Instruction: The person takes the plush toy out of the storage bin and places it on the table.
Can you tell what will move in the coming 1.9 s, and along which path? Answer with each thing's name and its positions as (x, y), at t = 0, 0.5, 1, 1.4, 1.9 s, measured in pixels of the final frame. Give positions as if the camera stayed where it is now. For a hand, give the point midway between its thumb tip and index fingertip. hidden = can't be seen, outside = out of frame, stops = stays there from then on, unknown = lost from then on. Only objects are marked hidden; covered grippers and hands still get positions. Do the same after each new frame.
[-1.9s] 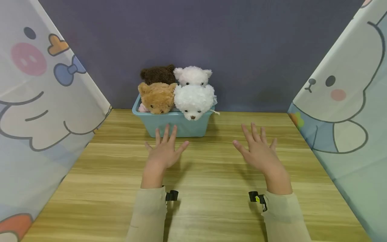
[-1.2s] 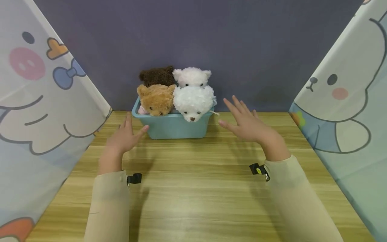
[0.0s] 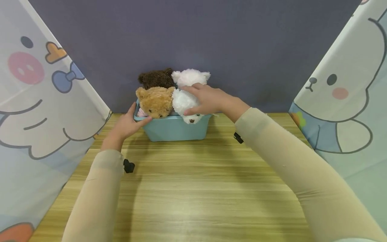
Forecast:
white teddy bear in blue hoodie: (187, 108) (187, 107) (187, 107) (189, 106) (193, 98)
right hand: (180, 98) (180, 100) (181, 100) (186, 98) (195, 86)

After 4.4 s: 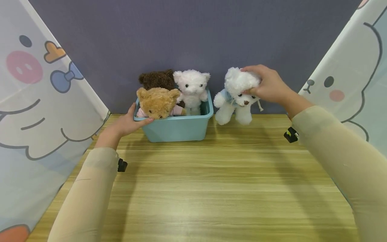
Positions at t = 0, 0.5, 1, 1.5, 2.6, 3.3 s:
white teddy bear in blue hoodie: (236, 96) (231, 105) (230, 107) (228, 110) (230, 106) (230, 106)
right hand: (243, 79) (235, 91) (231, 96) (226, 95) (232, 74) (204, 66)

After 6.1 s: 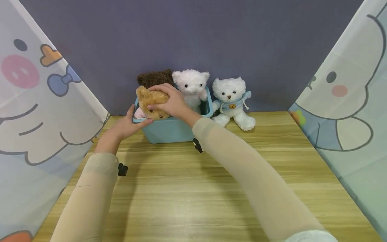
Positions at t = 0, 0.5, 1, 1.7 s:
tan teddy bear in pink hoodie: (153, 104) (156, 96) (171, 87) (192, 86)
right hand: (144, 97) (151, 82) (177, 67) (216, 73)

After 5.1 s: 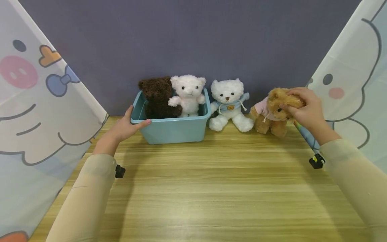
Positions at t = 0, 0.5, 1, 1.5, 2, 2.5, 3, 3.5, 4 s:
tan teddy bear in pink hoodie: (274, 112) (280, 113) (278, 112) (277, 111) (272, 109) (272, 106) (270, 103) stops
right hand: (289, 98) (290, 103) (283, 99) (279, 94) (278, 87) (280, 85) (275, 76) (254, 70) unknown

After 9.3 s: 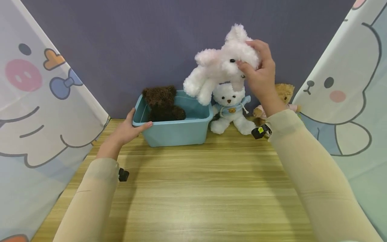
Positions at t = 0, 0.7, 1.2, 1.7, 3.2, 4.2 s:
pale pink-white plush toy: (222, 65) (242, 73) (252, 88) (235, 125) stops
right hand: (244, 49) (274, 57) (278, 75) (244, 112) (233, 113) (230, 108)

